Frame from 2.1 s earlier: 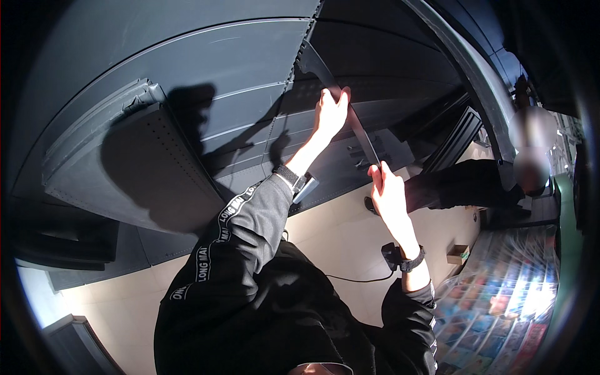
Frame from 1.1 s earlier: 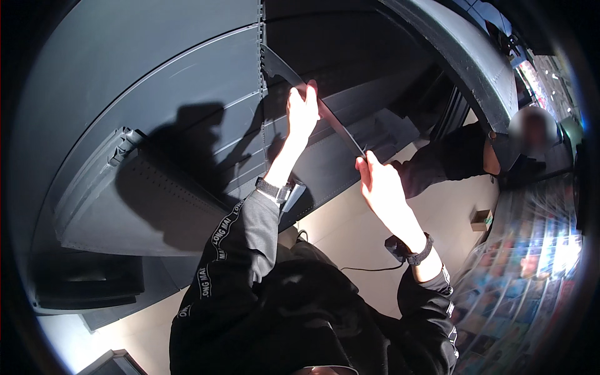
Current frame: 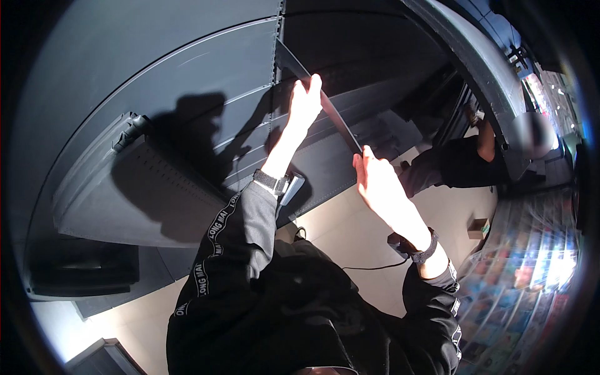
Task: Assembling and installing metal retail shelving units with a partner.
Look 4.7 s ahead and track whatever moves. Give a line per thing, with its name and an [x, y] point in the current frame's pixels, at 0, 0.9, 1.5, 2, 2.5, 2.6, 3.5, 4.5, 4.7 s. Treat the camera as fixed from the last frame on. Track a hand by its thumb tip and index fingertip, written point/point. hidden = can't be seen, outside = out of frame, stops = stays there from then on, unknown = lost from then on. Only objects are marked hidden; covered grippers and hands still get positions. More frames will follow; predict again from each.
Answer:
dark metal shelf bracket: [323, 99] [331, 101] [336, 111] [367, 150] [367, 150] [367, 150] [339, 91] [327, 162] [345, 218]
left hand: [317, 75]/[314, 88] [327, 85]/[317, 88] [321, 78]/[320, 98] [319, 207]/[318, 201] [311, 240]/[316, 239] [298, 242]/[304, 237] [298, 71]/[298, 53] [320, 139]/[324, 147] [317, 200]/[320, 189]
right hand: [356, 162]/[365, 149] [367, 161]/[374, 153] [361, 174]/[369, 164] [369, 282]/[367, 277] [383, 297]/[379, 292] [381, 297]/[379, 292] [401, 185]/[419, 160] [349, 218]/[355, 216] [356, 255]/[351, 262]

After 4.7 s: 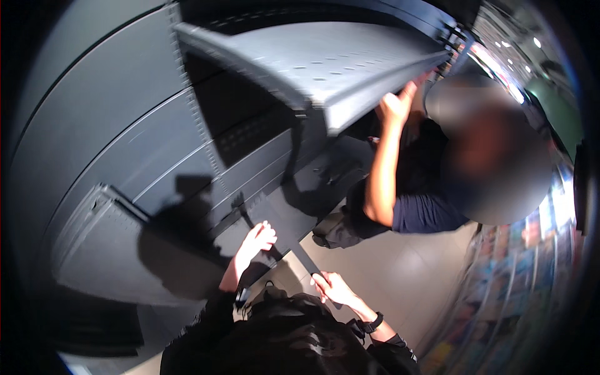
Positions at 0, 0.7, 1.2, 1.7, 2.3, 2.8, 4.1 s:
dark metal shelf bracket: [293, 246] [363, 283] [365, 292] [359, 301] [341, 322] [351, 336] [367, 322]
left hand: [268, 236]/[271, 225] [328, 267]/[325, 262] [340, 285]/[334, 280] [331, 300]/[323, 295] [295, 322]/[291, 315] [301, 327]/[300, 322] [339, 333]/[333, 327]
right hand: [315, 277]/[314, 285] [362, 303]/[365, 310] [367, 309]/[369, 311] [367, 315]/[371, 314] [347, 334]/[352, 337] [351, 351]/[355, 357] [373, 332]/[379, 330]

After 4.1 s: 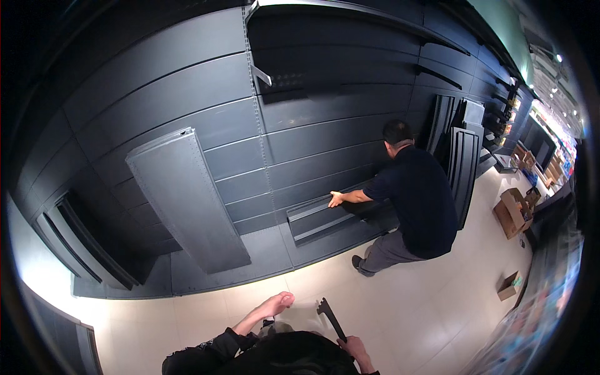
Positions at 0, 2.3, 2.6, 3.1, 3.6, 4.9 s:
dark metal shelf bracket: [334, 322] [343, 315] [345, 316] [346, 315] [345, 316] [293, 281]
right hand: [336, 340]/[346, 346] [341, 338]/[343, 344] [344, 338]/[346, 345] [344, 336]/[345, 345] [342, 338]/[345, 345] [288, 267]/[287, 277]

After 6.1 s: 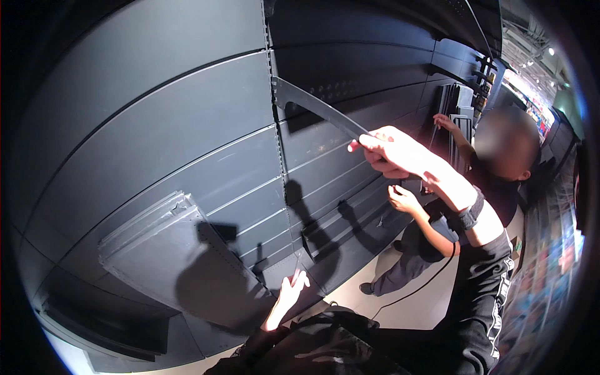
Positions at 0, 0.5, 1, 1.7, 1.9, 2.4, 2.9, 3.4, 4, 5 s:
dark metal shelf bracket: [295, 277] [301, 244] [311, 171] [324, 100] [328, 103] [326, 101] [318, 241] [325, 262] [337, 277] [380, 327]
dark metal shelf bracket: [328, 113] [329, 116] [324, 106] [328, 115] [330, 113] [328, 111] [332, 108] [342, 99] [322, 102] [322, 102]
left hand: [303, 274]/[306, 283] [309, 250]/[314, 253] [313, 172]/[311, 154] [315, 117]/[314, 94] [315, 120]/[315, 94] [308, 123]/[309, 93] [317, 247]/[322, 240] [322, 271]/[327, 268] [336, 282]/[340, 277] [382, 332]/[382, 322]
right hand: [361, 141]/[358, 155] [364, 148]/[357, 160] [356, 127]/[353, 143] [353, 131]/[350, 150] [353, 131]/[352, 150] [358, 125]/[363, 118] [365, 133]/[377, 134] [381, 108]/[394, 107] [411, 229]/[406, 222] [402, 339]/[400, 343]

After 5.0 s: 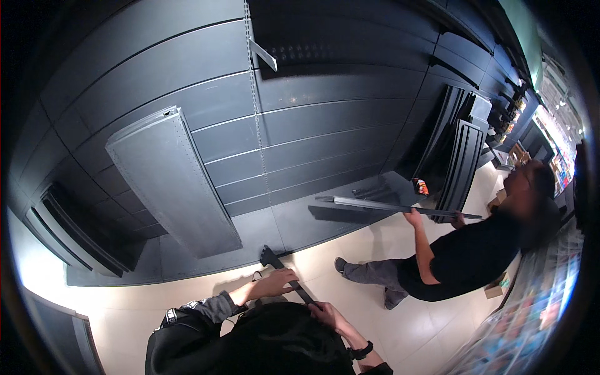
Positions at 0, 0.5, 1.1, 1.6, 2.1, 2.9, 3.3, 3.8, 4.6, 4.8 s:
dark metal shelf bracket: [292, 282] [301, 295] [279, 280] [249, 292] [246, 292] [263, 294] [290, 299] [307, 306] [302, 274] [302, 277]
left hand: [294, 290]/[298, 279] [290, 280]/[288, 278] [245, 268]/[249, 267] [222, 282]/[227, 283] [218, 283]/[222, 284] [236, 287]/[239, 284] [263, 286]/[263, 285] [254, 181]/[264, 177] [262, 97]/[281, 98] [260, 128]/[267, 138]
right hand: [308, 306]/[308, 311] [312, 315]/[315, 323] [285, 308]/[282, 312] [253, 319]/[254, 327] [248, 320]/[249, 327] [268, 320]/[269, 330] [295, 325]/[295, 333] [306, 329]/[307, 338] [294, 298]/[290, 305] [294, 300]/[291, 309]

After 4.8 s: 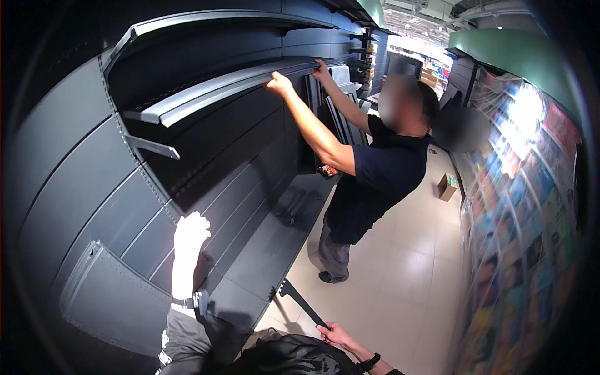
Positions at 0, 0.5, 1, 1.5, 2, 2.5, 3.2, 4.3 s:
dark metal shelf bracket: [305, 306] [322, 310] [336, 308] [385, 289] [408, 238] [384, 199] [365, 174] [360, 175]
left hand: [186, 216]/[197, 221] [222, 279]/[236, 279] [262, 282]/[274, 284] [359, 276]/[358, 285] [410, 242]/[410, 244] [387, 200]/[389, 203] [365, 172]/[368, 174] [358, 172]/[361, 174]
right hand: [317, 325]/[321, 333] [334, 328]/[338, 335] [350, 327]/[348, 333] [398, 298]/[398, 306] [416, 240]/[413, 247] [365, 94]/[363, 93] [319, 64]/[316, 64] [318, 66]/[315, 65]

